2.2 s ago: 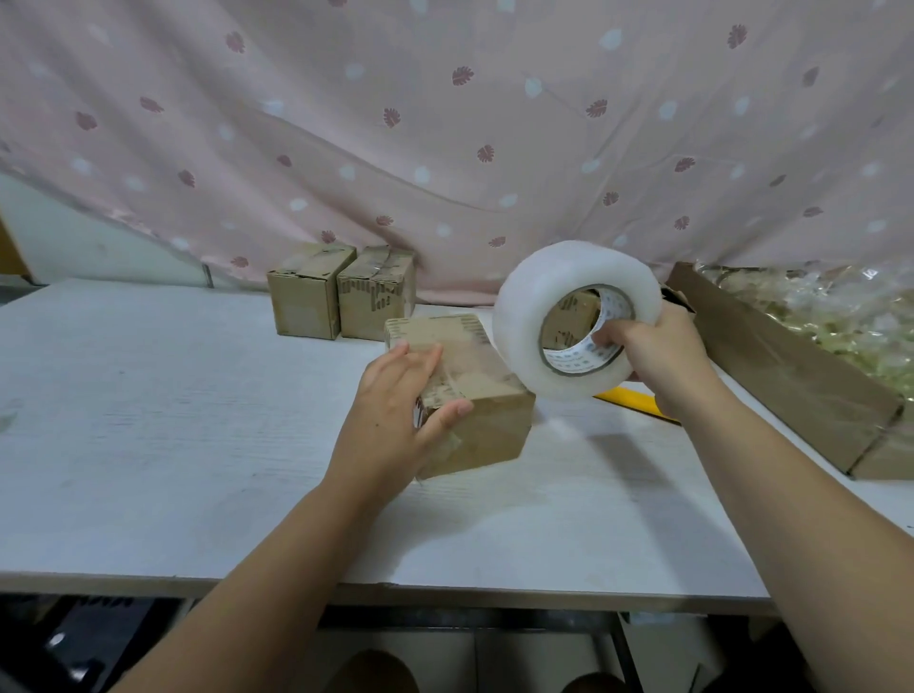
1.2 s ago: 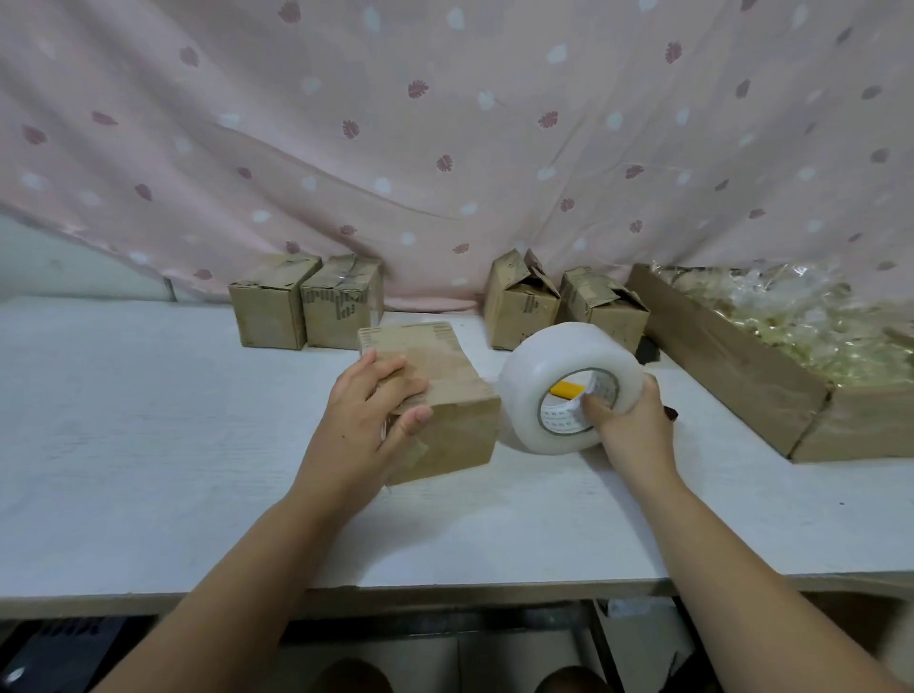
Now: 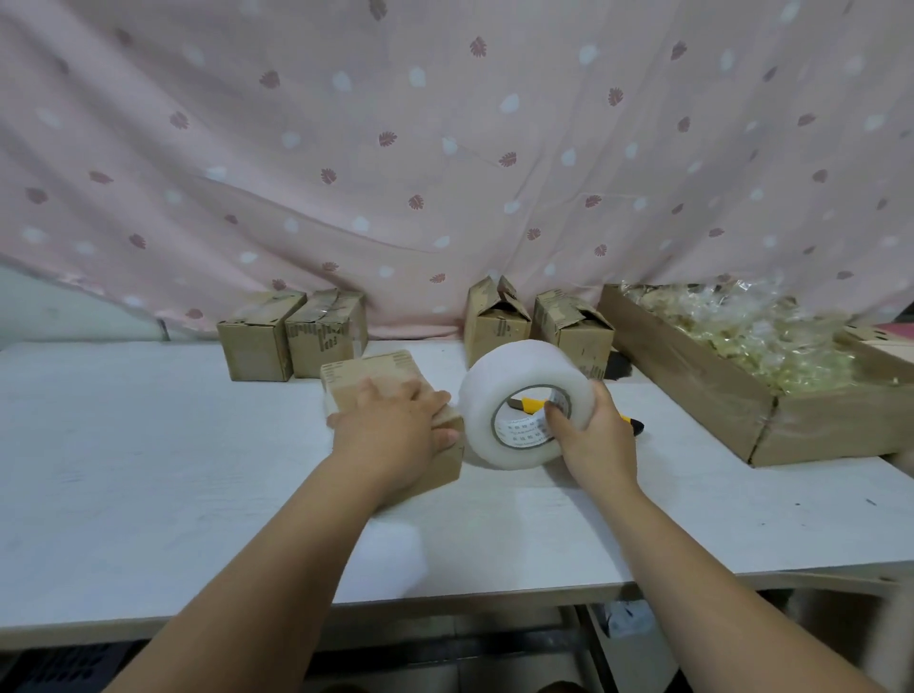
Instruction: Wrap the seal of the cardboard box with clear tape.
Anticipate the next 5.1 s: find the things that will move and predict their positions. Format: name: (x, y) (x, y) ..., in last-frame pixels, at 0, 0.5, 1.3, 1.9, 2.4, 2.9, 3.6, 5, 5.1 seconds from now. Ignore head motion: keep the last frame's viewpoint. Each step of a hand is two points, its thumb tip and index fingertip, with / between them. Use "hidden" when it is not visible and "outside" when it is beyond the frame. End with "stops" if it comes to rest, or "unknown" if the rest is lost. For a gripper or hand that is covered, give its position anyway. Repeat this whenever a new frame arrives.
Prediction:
small cardboard box: (388, 407) (417, 409) (419, 442) (408, 422) (408, 419) (410, 421) (407, 422) (427, 443) (426, 451)
roll of clear tape: (526, 404) (493, 318) (440, 337) (497, 323) (541, 395) (545, 414) (538, 420) (456, 352) (431, 358)
left hand: (455, 421)/(448, 385) (424, 389)/(410, 344) (431, 417)/(401, 370) (427, 424)/(405, 397) (428, 422)/(403, 395) (427, 419)/(423, 393) (409, 405)/(404, 385) (433, 430)/(402, 389) (429, 443)/(393, 381)
right hand: (546, 400)/(560, 384) (507, 289)/(531, 273) (443, 369)/(448, 335) (506, 337)/(505, 318) (539, 405)/(545, 387) (547, 421)/(555, 408) (544, 424)/(551, 413) (469, 366)/(479, 355) (446, 375)/(456, 358)

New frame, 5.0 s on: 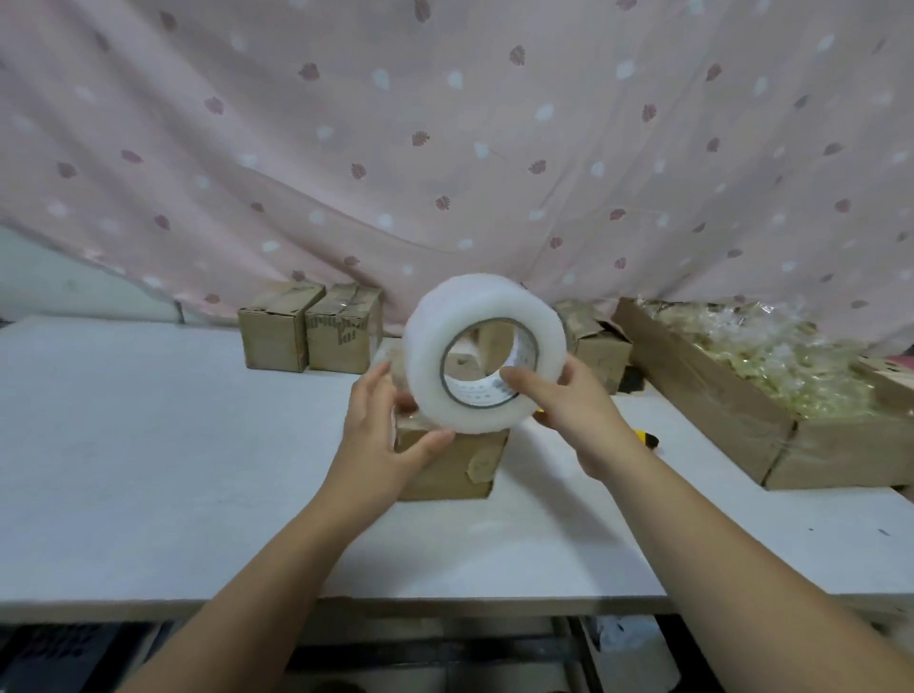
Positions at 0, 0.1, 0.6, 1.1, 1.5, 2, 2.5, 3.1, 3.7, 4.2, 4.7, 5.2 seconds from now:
small cardboard box: (450, 443) (447, 452) (440, 452) (436, 428) (437, 428) (426, 403) (436, 409) (463, 421) (461, 443) (458, 434) stops
roll of clear tape: (484, 354) (459, 359) (459, 358) (543, 354) (565, 422) (562, 423) (559, 425) (554, 350) (473, 337) (517, 337) (578, 364) (613, 436)
left hand: (457, 430)/(427, 388) (451, 443)/(419, 379) (444, 442)/(436, 406) (437, 436)/(427, 392) (435, 437)/(425, 387) (505, 449)/(487, 387) (495, 441)/(498, 383) (481, 407)/(468, 349) (472, 430)/(433, 375) (463, 431)/(440, 381) stops
right hand: (496, 369)/(506, 359) (473, 377)/(482, 360) (471, 382)/(472, 373) (550, 367)/(551, 354) (570, 431)/(574, 425) (571, 432)/(575, 425) (570, 433)/(573, 428) (578, 333)/(589, 336) (470, 362)/(482, 346) (525, 363)/(526, 354) (594, 381)/(594, 370) (632, 437)/(631, 428)

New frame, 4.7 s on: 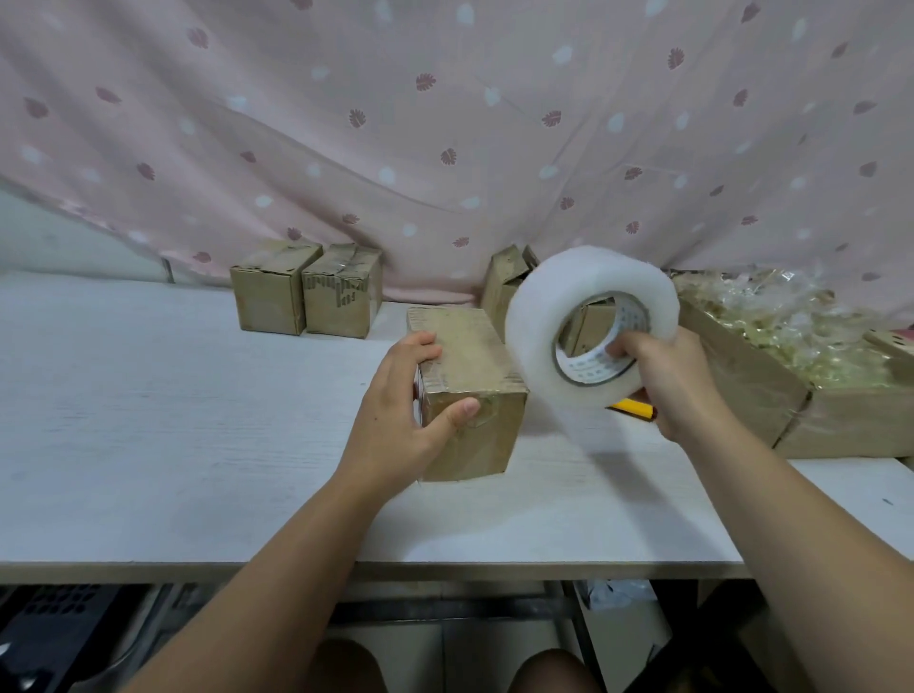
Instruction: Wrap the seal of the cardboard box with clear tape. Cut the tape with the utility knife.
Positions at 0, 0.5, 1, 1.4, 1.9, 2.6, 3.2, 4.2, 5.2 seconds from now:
small cardboard box: (467, 391) (467, 392) (465, 391) (456, 356) (428, 361) (428, 330) (419, 333) stops
roll of clear tape: (591, 329) (625, 404) (630, 404) (626, 404) (614, 408) (567, 402) (547, 401) stops
yellow utility knife: (633, 407) (633, 407) (633, 407) (633, 407) (633, 407) (633, 407) (633, 407) (591, 328) (494, 310)
left hand: (476, 394)/(444, 344) (468, 396)/(445, 345) (466, 391)/(445, 319) (545, 402)/(536, 331) (487, 368)/(488, 340) (445, 335)/(439, 336) (469, 363)/(429, 337) stops
right hand: (607, 346)/(608, 334) (641, 405)/(642, 396) (632, 407)/(651, 394) (622, 408)/(641, 390) (602, 422)/(620, 396) (588, 451)/(600, 428) (578, 481)/(587, 390) (602, 349)/(591, 335) (516, 300)/(497, 300)

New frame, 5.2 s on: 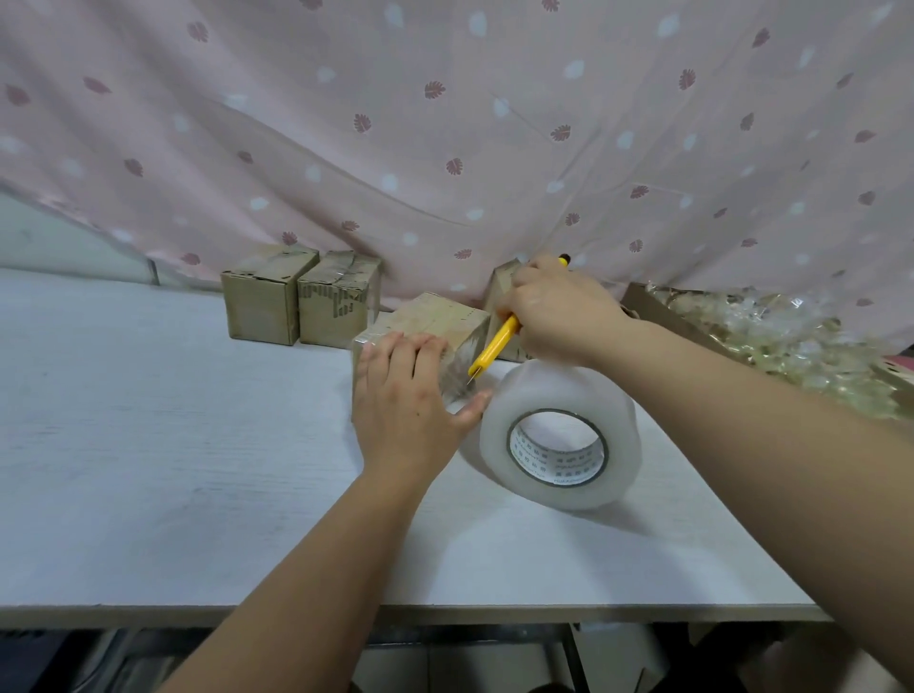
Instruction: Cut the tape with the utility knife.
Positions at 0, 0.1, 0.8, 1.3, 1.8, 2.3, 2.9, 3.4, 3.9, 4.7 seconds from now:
yellow utility knife: (507, 332) (506, 327) (530, 311) (549, 358) (564, 315) (531, 285) (665, 412) (657, 424) (647, 442) (647, 442)
right hand: (525, 320)/(505, 318) (528, 314)/(503, 313) (549, 288)/(538, 282) (605, 406)/(606, 402) (581, 332)/(561, 338) (542, 320)/(520, 326) (595, 400)/(594, 388) (591, 423)/(602, 430) (536, 364)/(504, 368) (487, 386)/(485, 395)

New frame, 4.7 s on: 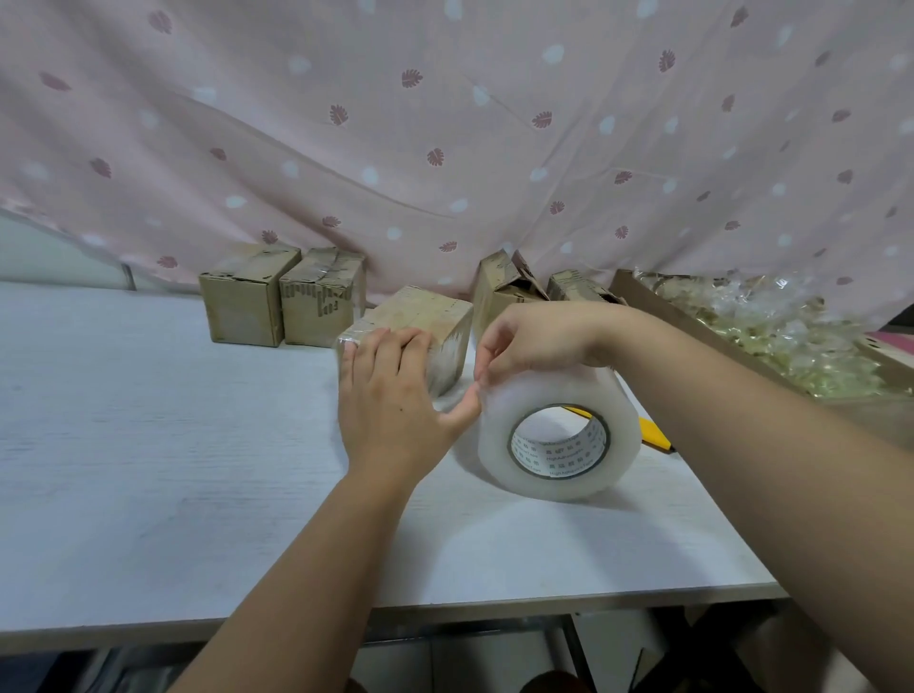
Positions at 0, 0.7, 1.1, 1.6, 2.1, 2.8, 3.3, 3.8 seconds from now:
small cardboard box: (410, 340) (408, 347) (405, 347) (405, 347) (408, 346) (418, 351) (403, 351) (380, 334)
roll of clear tape: (558, 429) (558, 437) (553, 440) stops
left hand: (474, 382)/(424, 344) (411, 353)/(415, 350) (422, 373)/(412, 348) (426, 364)/(413, 351) (441, 367)/(412, 321) (394, 354)/(404, 330) (430, 354)/(430, 343) (391, 374)/(377, 323)
right hand: (477, 380)/(475, 389) (470, 381)/(469, 393) (466, 385)/(464, 396) (459, 388)/(458, 400) (446, 394)/(458, 398) (454, 388)/(468, 394) (454, 386)/(459, 391) (452, 386)/(461, 392)

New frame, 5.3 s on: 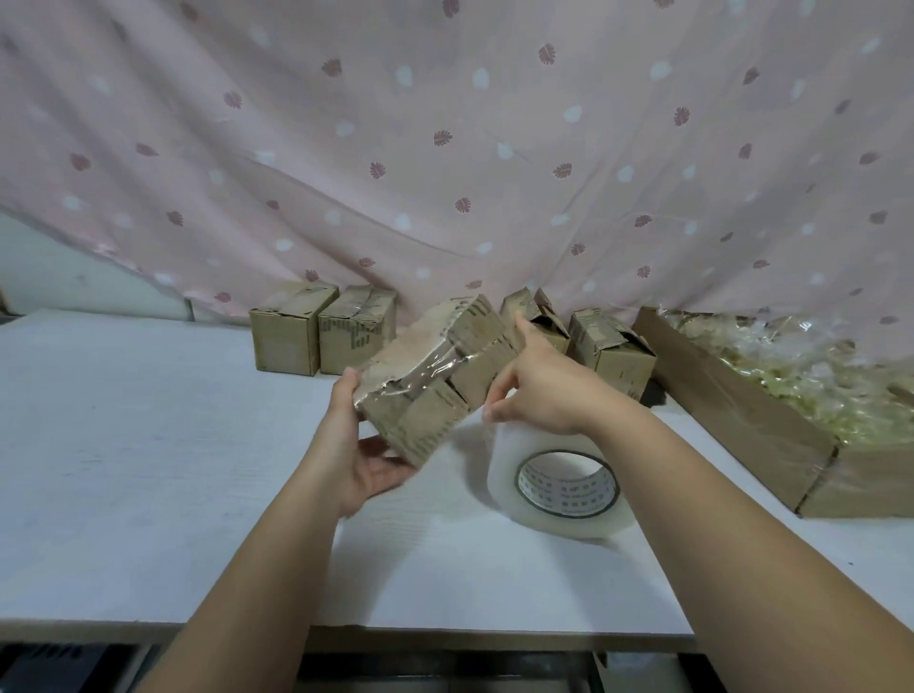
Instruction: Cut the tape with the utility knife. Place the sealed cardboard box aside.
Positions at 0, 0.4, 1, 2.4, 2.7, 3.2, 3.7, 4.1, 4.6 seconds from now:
small cardboard box: (433, 379) (433, 388) (428, 371) (420, 332) stops
roll of clear tape: (563, 476) (566, 476) (563, 477) (557, 472) (562, 477) (558, 468) (537, 443) (589, 414) (588, 418)
left hand: (359, 366)/(398, 399) (379, 374)/(367, 386) (415, 437)/(431, 359) (480, 431)/(481, 433) (482, 430)/(493, 429) (477, 425)/(480, 446) (454, 420)/(464, 431) (485, 391)/(488, 412) (497, 409)/(485, 419)
right hand: (479, 414)/(478, 418) (480, 413)/(485, 419) (475, 414)/(480, 419) (468, 412)/(475, 418) (473, 409)/(477, 417) (522, 315)/(502, 317) (539, 488)/(583, 414) (613, 422)/(640, 386) (609, 419)/(641, 367)

